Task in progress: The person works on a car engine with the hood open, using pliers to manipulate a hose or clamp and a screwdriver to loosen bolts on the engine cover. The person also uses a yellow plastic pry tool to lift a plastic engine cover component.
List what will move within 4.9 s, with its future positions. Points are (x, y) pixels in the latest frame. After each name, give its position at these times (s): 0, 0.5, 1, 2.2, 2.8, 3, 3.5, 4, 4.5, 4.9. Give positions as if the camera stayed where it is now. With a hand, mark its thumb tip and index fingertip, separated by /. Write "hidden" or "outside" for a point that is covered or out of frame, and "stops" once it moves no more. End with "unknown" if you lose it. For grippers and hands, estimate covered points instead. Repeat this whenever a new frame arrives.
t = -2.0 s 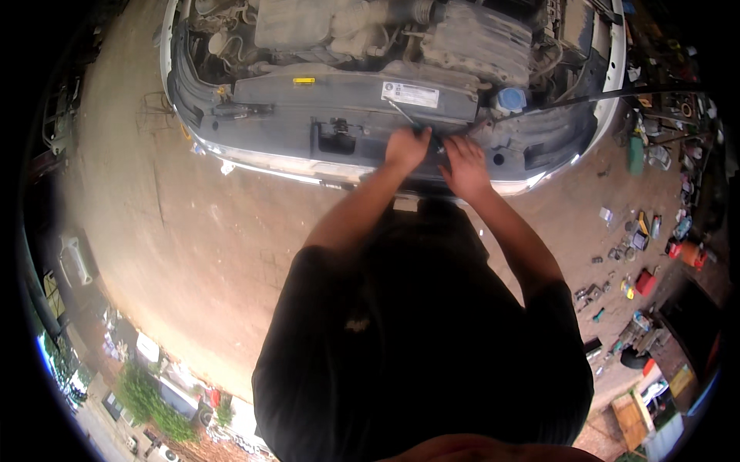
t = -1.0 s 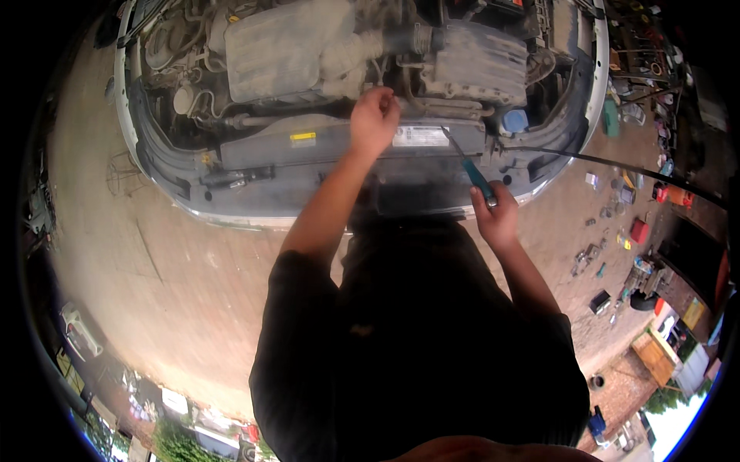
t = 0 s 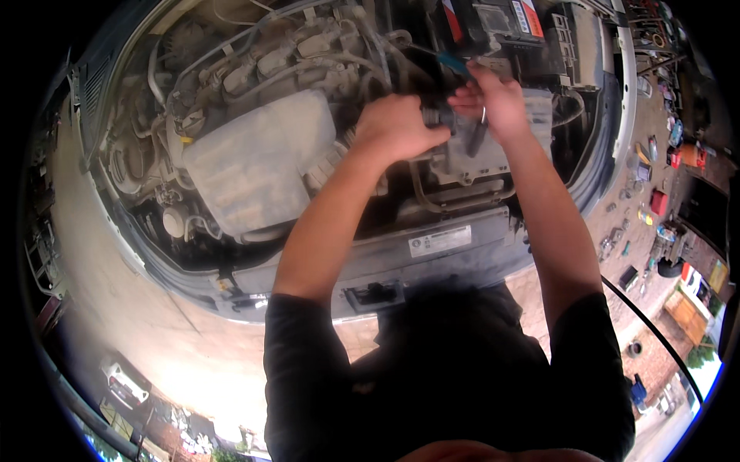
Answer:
teal-handled T-bar screwdriver: (446, 60) (449, 57) (443, 60) (457, 57) (448, 58) (461, 59) (501, 252) (516, 319) (575, 291) (543, 278)
black ribbed air intake hose: (430, 118) (429, 114) (419, 125) (429, 116) (419, 133) stops
left hand: (440, 133)/(411, 115) (434, 132)/(413, 114) (431, 123)/(420, 110) (414, 113)/(418, 104) (373, 115)/(385, 109) (352, 154)/(362, 139) (400, 231)/(400, 217) (459, 147)/(418, 145) (394, 115)/(392, 124) (402, 120)/(397, 122)
right hand: (471, 60)/(471, 82) (465, 60)/(462, 82) (454, 62)/(452, 82) (460, 58)/(455, 77) (463, 54)/(458, 74) (481, 53)/(473, 74) (514, 255)/(521, 249) (543, 312)/(541, 310) (590, 269)/(584, 274) (557, 263)/(553, 264)

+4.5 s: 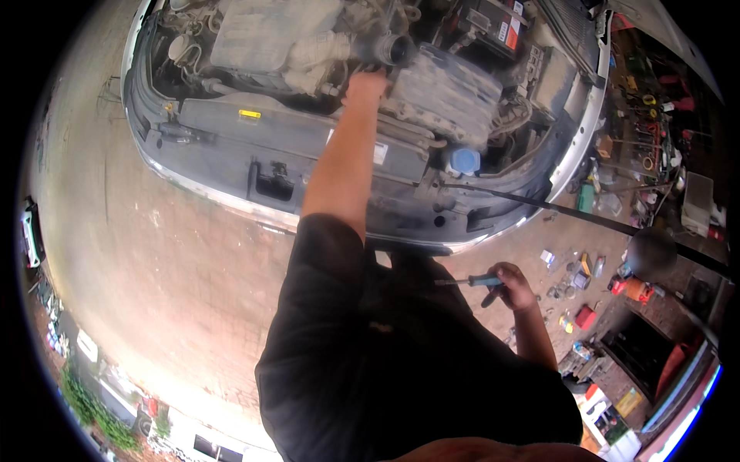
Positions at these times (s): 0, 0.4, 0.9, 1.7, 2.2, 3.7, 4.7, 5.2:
teal-handled T-bar screwdriver: (476, 281) (443, 252) (472, 237) (505, 238) (526, 222) (479, 116) (434, 96) (430, 97)
left hand: (381, 70)/(375, 81) (384, 72)/(380, 77) (397, 107)/(393, 98) (388, 92)/(385, 87) (394, 88)/(382, 91) (411, 117)/(403, 109) stops
right hand: (498, 269)/(490, 277) (464, 254)/(459, 257) (484, 251)/(490, 251) (520, 249)/(522, 250) (540, 228)/(540, 233) (494, 120)/(498, 110) (441, 92)/(452, 85) (453, 94)/(450, 82)

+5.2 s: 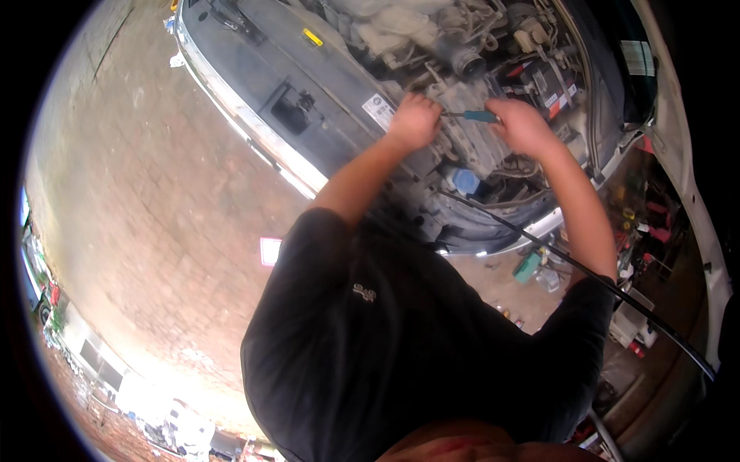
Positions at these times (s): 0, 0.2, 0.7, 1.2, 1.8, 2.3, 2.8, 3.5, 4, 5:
teal-handled T-bar screwdriver: (471, 114) (473, 114) (473, 116) (475, 112) (471, 86) (470, 88) (462, 82) (461, 77) (468, 83) (503, 168)
left hand: (439, 122)/(435, 112) (439, 123)/(434, 113) (436, 121)/(433, 112) (436, 118)/(432, 98) (435, 118)/(430, 100) (437, 119)/(430, 100) (437, 119)/(431, 99) (438, 120)/(431, 100) (439, 120)/(431, 101) (437, 113)/(428, 96)
right hand: (490, 123)/(493, 112) (487, 118)/(490, 113) (488, 126)/(490, 118) (494, 121)/(492, 106) (482, 96)/(490, 89) (481, 96)/(488, 90) (479, 85)/(476, 72) (471, 81)/(482, 68) (479, 88)/(486, 75) (513, 169)/(521, 166)

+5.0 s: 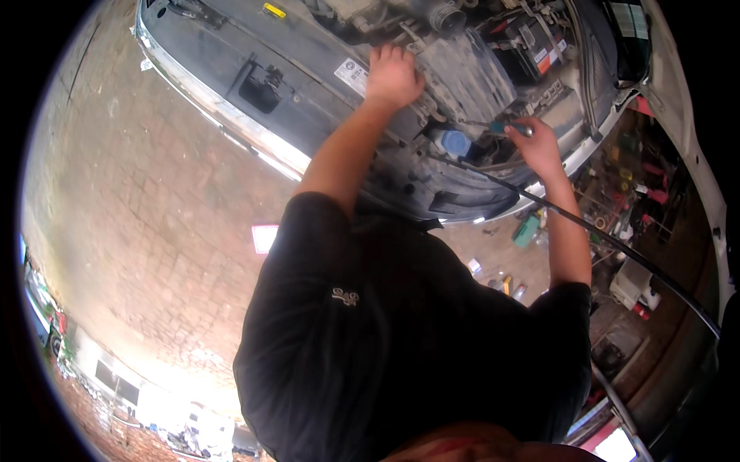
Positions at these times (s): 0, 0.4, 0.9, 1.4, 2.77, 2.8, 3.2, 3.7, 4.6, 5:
teal-handled T-bar screwdriver: (495, 127) (493, 125) (489, 125) (489, 123) (519, 132) (520, 133) (518, 140) (546, 154) (512, 150) (519, 84)
left hand: (418, 74)/(406, 58) (418, 74)/(406, 57) (419, 74)/(408, 57) (420, 74)/(408, 57) (419, 74)/(406, 57) (418, 74)/(406, 57) (420, 76)/(408, 60) (403, 69)/(395, 50) (496, 172)/(492, 154) (524, 86)/(508, 77)
right hand: (506, 127)/(515, 124) (503, 125)/(515, 129) (502, 132)/(515, 127) (499, 129)/(515, 124) (526, 128)/(537, 136) (526, 130)/(536, 140) (528, 151)/(532, 141) (553, 168)/(546, 166) (514, 179)/(504, 162) (479, 122)/(481, 116)

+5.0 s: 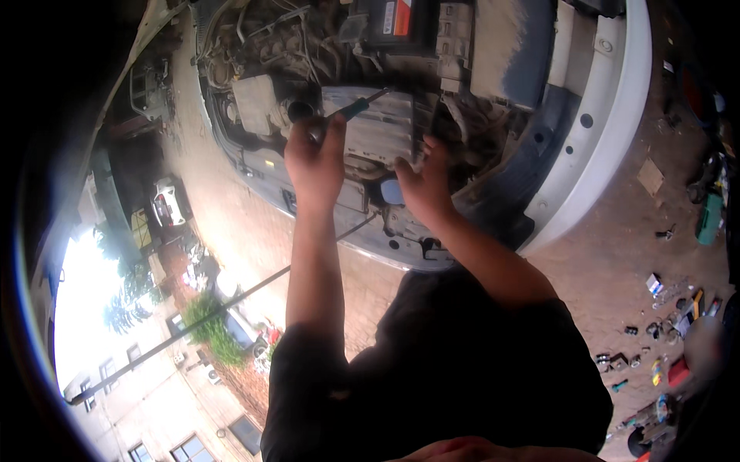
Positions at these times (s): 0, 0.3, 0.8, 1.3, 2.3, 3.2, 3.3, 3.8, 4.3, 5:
teal-handled T-bar screwdriver: (356, 107) (351, 85) (349, 83) (365, 87) (360, 65) hidden hidden hidden hidden hidden
left hand: (339, 119)/(330, 124) (351, 81)/(342, 81) (356, 81)/(347, 78) (372, 88)/(363, 81) (378, 63)/(356, 69) (330, 76)/(313, 79) (328, 76)/(311, 79) (334, 77)/(320, 74) (330, 76)/(316, 74) (330, 72)/(312, 73)
right hand: (396, 159)/(422, 139) (394, 152)/(431, 128) (391, 155)/(427, 128) (388, 154)/(425, 129) (387, 152)/(423, 125) stops

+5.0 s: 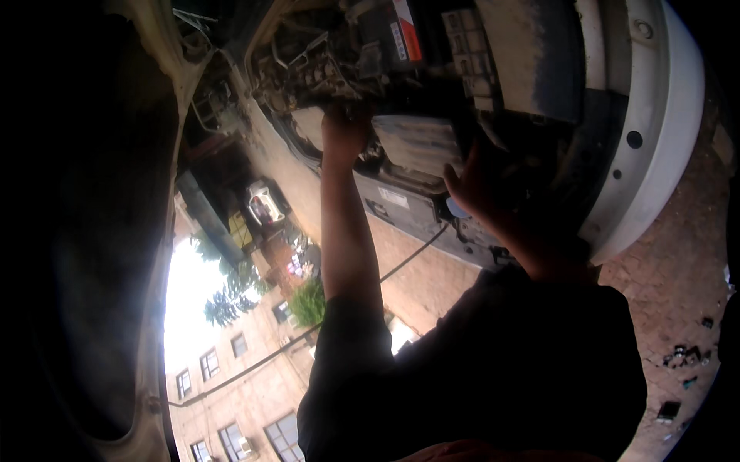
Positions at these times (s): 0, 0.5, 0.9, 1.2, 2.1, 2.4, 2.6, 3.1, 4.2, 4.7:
left hand: (367, 102)/(353, 105) (367, 102)/(353, 107) (366, 100)/(352, 107) (369, 102)/(352, 104) (369, 101)/(353, 108) (372, 99)/(357, 110) (351, 100)/(348, 112) (313, 152)/(332, 154) (356, 325)/(372, 314) (357, 310)/(371, 303)
right hand: (446, 168)/(476, 131) (446, 168)/(476, 131) (446, 169)/(474, 133) (447, 170)/(476, 133) (445, 172)/(475, 135) (450, 171)/(479, 134) (445, 166)/(473, 129) (451, 159)/(484, 129) (451, 129)/(480, 115) (487, 109)/(513, 94)

